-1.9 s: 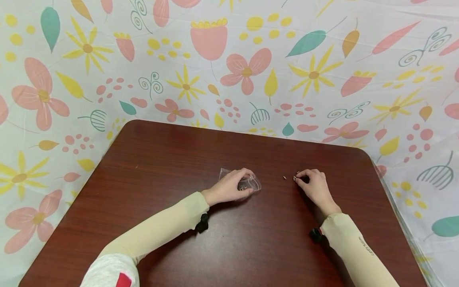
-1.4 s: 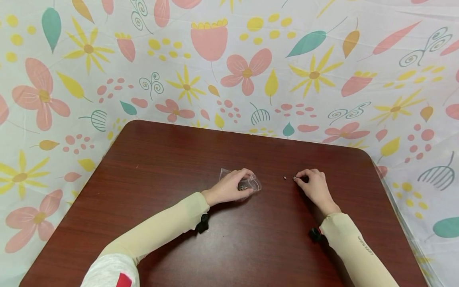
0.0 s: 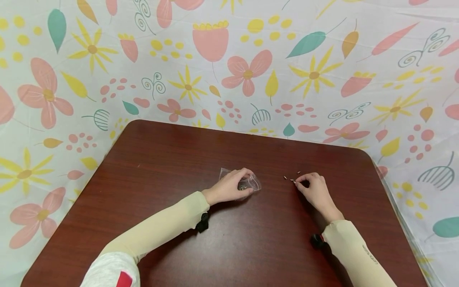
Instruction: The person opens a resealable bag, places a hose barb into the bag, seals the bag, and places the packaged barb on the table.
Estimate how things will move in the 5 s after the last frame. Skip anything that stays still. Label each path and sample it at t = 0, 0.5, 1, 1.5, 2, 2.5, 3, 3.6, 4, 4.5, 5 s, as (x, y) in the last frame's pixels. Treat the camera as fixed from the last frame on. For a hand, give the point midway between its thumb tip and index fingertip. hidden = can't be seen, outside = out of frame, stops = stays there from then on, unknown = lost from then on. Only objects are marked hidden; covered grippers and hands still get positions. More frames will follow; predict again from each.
small metal hose barb: (295, 183) (291, 184) (285, 183) (274, 182) (264, 184) (260, 184) (259, 185) hidden hidden hidden hidden
right hand: (304, 183) (301, 185) (294, 184) (284, 184) (274, 185) (269, 185) (268, 185) (269, 185) (276, 187) (290, 187) (301, 184)

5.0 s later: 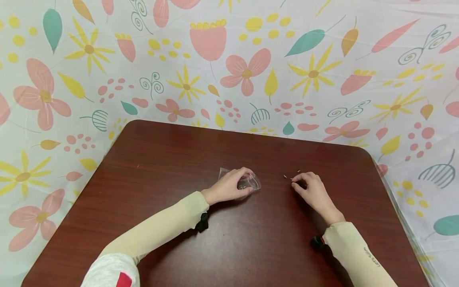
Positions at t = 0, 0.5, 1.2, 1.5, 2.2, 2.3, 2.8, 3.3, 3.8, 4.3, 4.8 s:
small metal hose barb: (291, 179) (291, 179) (292, 179) (291, 179) (290, 179) (290, 179) (289, 179) (289, 181) (285, 183) (280, 184) (271, 184)
right hand: (301, 183) (303, 181) (302, 180) (301, 180) (300, 180) (300, 179) (299, 180) (299, 182) (296, 185) (290, 186) (281, 185)

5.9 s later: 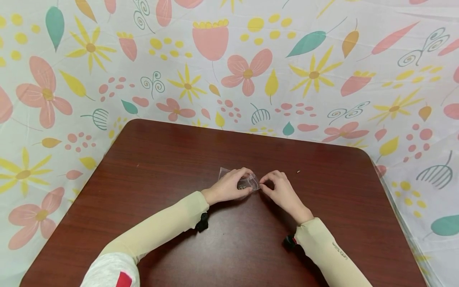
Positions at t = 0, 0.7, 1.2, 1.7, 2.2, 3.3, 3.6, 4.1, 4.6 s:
small metal hose barb: (285, 176) (285, 176) (285, 176) (285, 176) (284, 177) (282, 181) (278, 182) (270, 181) (262, 180)
right hand: (268, 185) (279, 184) (290, 180) (295, 178) (294, 178) (291, 182) (288, 183) (280, 182) (272, 182)

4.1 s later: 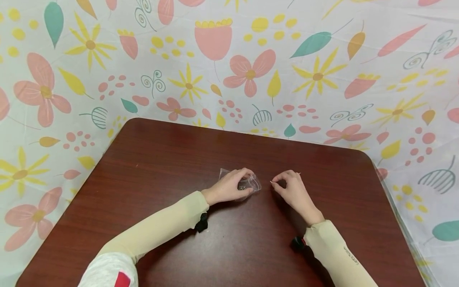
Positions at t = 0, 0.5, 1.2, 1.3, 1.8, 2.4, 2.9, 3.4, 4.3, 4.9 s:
small metal hose barb: (271, 183) (263, 182) (261, 183) (261, 183) (260, 184) hidden hidden hidden hidden hidden
right hand: (281, 184) (273, 183) (269, 184) (270, 184) (269, 184) (272, 184) (286, 182) (301, 176) (309, 173) (308, 174)

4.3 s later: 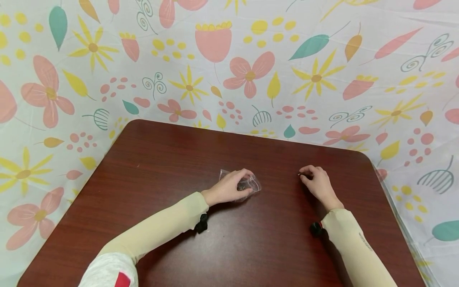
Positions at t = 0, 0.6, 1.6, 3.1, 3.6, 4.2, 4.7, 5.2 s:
small metal hose barb: (299, 174) (299, 174) (297, 180) (268, 185) (261, 185) (259, 184) hidden hidden
right hand: (308, 174) (308, 174) (306, 180) (277, 185) (270, 185) (268, 184) (273, 181) (269, 190)

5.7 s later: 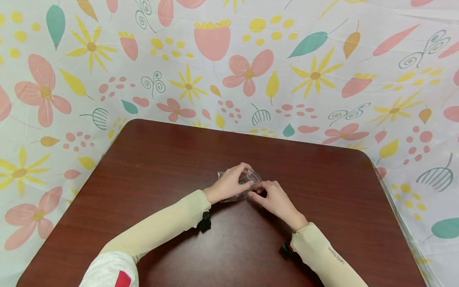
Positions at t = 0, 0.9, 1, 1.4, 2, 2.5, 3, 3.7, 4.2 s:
clear resealable plastic bag: (245, 180) (243, 189) (243, 189) (244, 189) (243, 185) (244, 184) stops
left hand: (260, 176) (253, 168) (251, 168) (249, 169) (247, 166) (246, 165) (247, 165) (246, 173) (248, 167)
right hand: (259, 192) (266, 183) (266, 182) (266, 181) (263, 189) (264, 185) (267, 179) (269, 174) (269, 171)

